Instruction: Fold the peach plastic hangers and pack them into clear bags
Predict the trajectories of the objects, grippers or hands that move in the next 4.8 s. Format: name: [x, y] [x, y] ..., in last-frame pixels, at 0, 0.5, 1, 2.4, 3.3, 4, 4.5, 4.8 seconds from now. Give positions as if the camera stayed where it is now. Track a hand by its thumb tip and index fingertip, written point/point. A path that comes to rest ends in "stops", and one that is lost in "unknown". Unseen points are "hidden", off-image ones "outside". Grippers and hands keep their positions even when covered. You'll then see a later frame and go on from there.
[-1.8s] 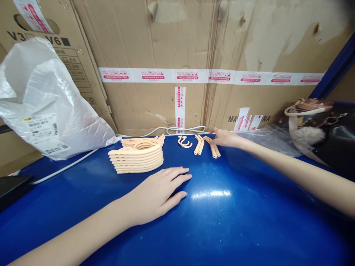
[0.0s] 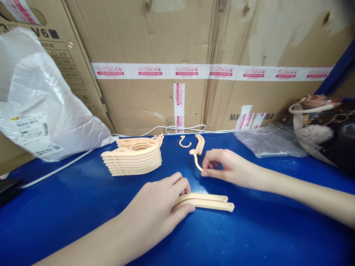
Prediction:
peach plastic hanger hook: [197, 163] [208, 173] [211, 178] [211, 178] [211, 178] [211, 178] [211, 179] [213, 175]
peach hanger extension clip piece: hidden [163, 138] hidden [192, 157] [189, 179] [187, 174] [189, 171] [190, 167]
peach hanger extension clip piece: hidden [162, 140] hidden [193, 160] [189, 183] [190, 179] [190, 174] [192, 170]
left hand: [192, 205]/[187, 204] [194, 214]/[188, 202] [195, 214]/[188, 202] [202, 207]/[197, 172] [189, 183]/[188, 179] [184, 184]/[182, 184] [181, 180]/[182, 182] [181, 182]/[189, 178]
right hand: [200, 173]/[205, 173] [211, 184]/[219, 185] [174, 141]/[168, 134] [209, 152]/[203, 148] [202, 179]/[197, 174] [203, 179]/[199, 174] [212, 169]/[206, 167] [212, 166]/[208, 165]

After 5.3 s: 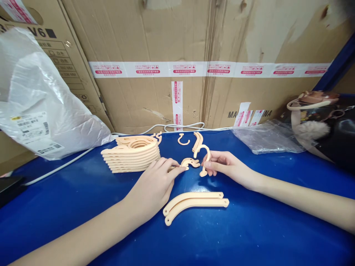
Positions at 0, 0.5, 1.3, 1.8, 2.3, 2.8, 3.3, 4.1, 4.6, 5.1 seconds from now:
peach plastic hanger arm: [196, 202] [200, 202] [205, 199] [215, 198] [181, 167] [182, 183] [181, 177] [186, 178] stops
peach plastic hanger hook: [208, 156] [207, 155] [201, 153] [203, 150] [200, 156] [203, 154] [204, 154] [202, 154] stops
left hand: [175, 174]/[188, 170] [186, 212]/[182, 214] [193, 199]/[191, 201] [198, 191]/[194, 193] [182, 168]/[178, 189] [183, 195]/[176, 199] [183, 181]/[184, 188] [187, 183]/[192, 184] [188, 182]/[196, 179] [187, 183]/[195, 177]
right hand: [202, 165]/[204, 169] [203, 162]/[206, 169] [198, 162]/[201, 169] [200, 157]/[205, 167] [197, 166]/[200, 171] [197, 164]/[195, 152] [198, 164]/[195, 150] [200, 162]/[194, 145] [199, 162]/[193, 147] [198, 165]/[193, 148]

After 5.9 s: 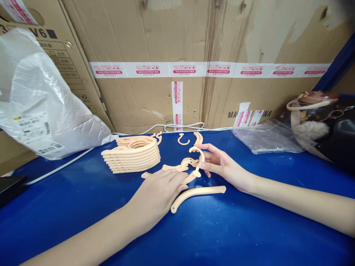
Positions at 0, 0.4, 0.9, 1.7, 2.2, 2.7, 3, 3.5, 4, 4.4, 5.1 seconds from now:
peach plastic hanger arm: [187, 180] [187, 180] [188, 181] [189, 182] [142, 177] [169, 193] [155, 209] [156, 209] [155, 211] [156, 213] [158, 210]
peach plastic hanger arm: [197, 191] [197, 191] [197, 191] [197, 191] [197, 191] [195, 191] [191, 183] [201, 180] [200, 182] [199, 186] [201, 190]
peach plastic hanger hook: [202, 156] [204, 155] [204, 155] [203, 156] [206, 162] [186, 154] [183, 156] [183, 157] [184, 160] [186, 160] [190, 162]
left hand: [190, 184]/[191, 178] [187, 184]/[189, 179] [187, 187]/[189, 182] [187, 186]/[191, 179] [187, 183]/[188, 188] [187, 178]/[184, 180] [189, 177]/[184, 179] [188, 172]/[185, 177] [187, 175]/[187, 174] [189, 178]/[188, 180] [193, 184]/[187, 189]
right hand: [197, 164]/[194, 149] [197, 163]/[194, 147] [199, 163]/[194, 146] [199, 166]/[192, 148] [198, 175]/[197, 154] [192, 200]/[190, 192] [198, 181]/[190, 185] [196, 182]/[205, 189] [194, 186]/[205, 189] [194, 191]/[199, 190] [196, 194]/[203, 197]

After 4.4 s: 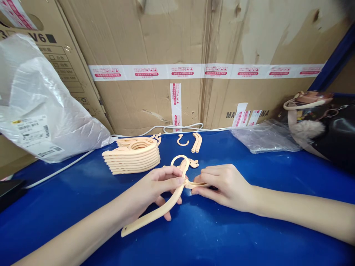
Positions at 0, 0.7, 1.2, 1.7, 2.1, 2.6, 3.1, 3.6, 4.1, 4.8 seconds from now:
peach plastic hanger arm: [157, 214] [158, 211] [128, 197] [131, 195] [181, 193] [194, 190] [207, 172] [203, 180] [194, 191] [194, 181]
peach plastic hanger arm: [199, 185] [201, 190] [202, 178] [197, 160] [195, 156] [198, 150] [202, 154] [199, 158] [203, 158] [202, 150]
peach plastic hanger hook: [186, 161] [189, 163] [194, 165] [190, 182] [192, 181] [196, 157] [204, 161] [202, 164] [200, 167] [199, 159]
peach hanger extension clip piece: [192, 162] [192, 162] [192, 162] [192, 162] [192, 162] [192, 162] [185, 161] [183, 168] [179, 173] [181, 175]
left hand: [189, 178]/[187, 180] [193, 184]/[187, 189] [190, 191]/[184, 196] [191, 192]/[186, 194] [194, 199]/[193, 191] [186, 192]/[192, 191] [183, 186]/[187, 167] [166, 178]/[183, 176] [179, 171]/[174, 183] [181, 175]/[175, 195]
right hand: [194, 191]/[198, 190] [195, 194]/[203, 197] [194, 185]/[198, 180] [195, 180]/[191, 179] [196, 177]/[195, 180] [211, 161]/[207, 164] [215, 155]/[214, 161] [205, 183]/[210, 183] [199, 193]/[198, 188] [200, 185]/[188, 177]

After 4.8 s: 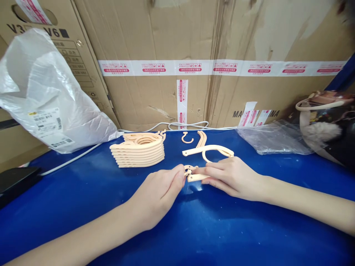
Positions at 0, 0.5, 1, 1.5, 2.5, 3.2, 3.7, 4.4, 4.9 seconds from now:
peach plastic hanger arm: [199, 177] [200, 181] [200, 180] [199, 184] [198, 189] [203, 180] [206, 183] [205, 187] [206, 192]
peach plastic hanger arm: [208, 148] [208, 152] [208, 156] [207, 157] [205, 156] [198, 158] [198, 147] [205, 141] [200, 152]
peach plastic hanger hook: [204, 157] [204, 161] [204, 164] [203, 166] [201, 166] [201, 169] [198, 156] [202, 150] [198, 161]
peach hanger extension clip piece: [187, 170] [186, 180] [186, 184] [182, 188] [182, 193] [187, 192] [191, 191] [202, 177] [196, 189]
left hand: [186, 170]/[179, 190] [189, 187]/[183, 189] [187, 185]/[180, 184] [188, 187]/[178, 191] [191, 193]/[184, 193] [189, 188]/[184, 189] [187, 197]/[192, 193] [179, 184]/[193, 189] [193, 196]/[199, 192]
right hand: [205, 181]/[193, 173] [205, 185]/[193, 179] [204, 185]/[196, 183] [204, 188]/[194, 186] [204, 192]/[194, 187] [208, 161]/[204, 164] [212, 155]/[201, 154] [210, 156]/[205, 151] [208, 163]/[204, 162]

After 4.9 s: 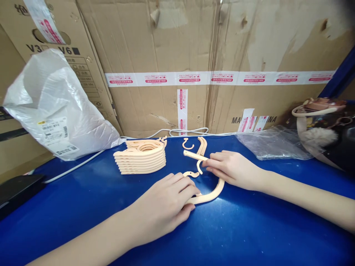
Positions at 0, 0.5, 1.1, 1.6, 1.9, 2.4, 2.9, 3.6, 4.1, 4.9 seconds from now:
peach plastic hanger arm: [207, 198] [210, 213] [214, 228] [188, 240] [194, 179] [193, 170] [190, 170] [198, 169] [196, 166] [198, 169]
peach plastic hanger arm: [201, 158] [207, 185] [214, 198] [210, 217] [194, 207] [192, 188] [191, 194] [194, 193] [201, 186] [203, 187]
peach plastic hanger hook: [199, 167] hidden hidden [198, 207] [193, 192] [188, 183] [187, 184] [188, 186] hidden hidden
peach hanger extension clip piece: [197, 195] [201, 206] [193, 203] [187, 201] [194, 184] [193, 175] [192, 174] [195, 172] [194, 170] [195, 174]
peach hanger extension clip piece: [188, 174] [188, 174] [185, 176] [203, 143] [226, 163] [220, 179] [212, 187] [214, 172] [214, 179] [218, 184]
left hand: [195, 203]/[201, 199] [197, 213]/[207, 203] [194, 220]/[206, 224] [195, 206]/[181, 206] [182, 187]/[181, 187] [180, 176]/[179, 181] [177, 175]/[178, 181] [199, 193]/[199, 186] [200, 189]/[199, 194] [201, 192]/[204, 189]
right hand: [209, 170]/[205, 169] [208, 190]/[201, 186] [200, 176]/[195, 170] [220, 140]/[218, 145] [226, 140]/[223, 144] [215, 185]/[211, 183] [214, 189]/[210, 193] [215, 179]/[207, 175] [215, 180]/[221, 191] [218, 188]/[214, 185]

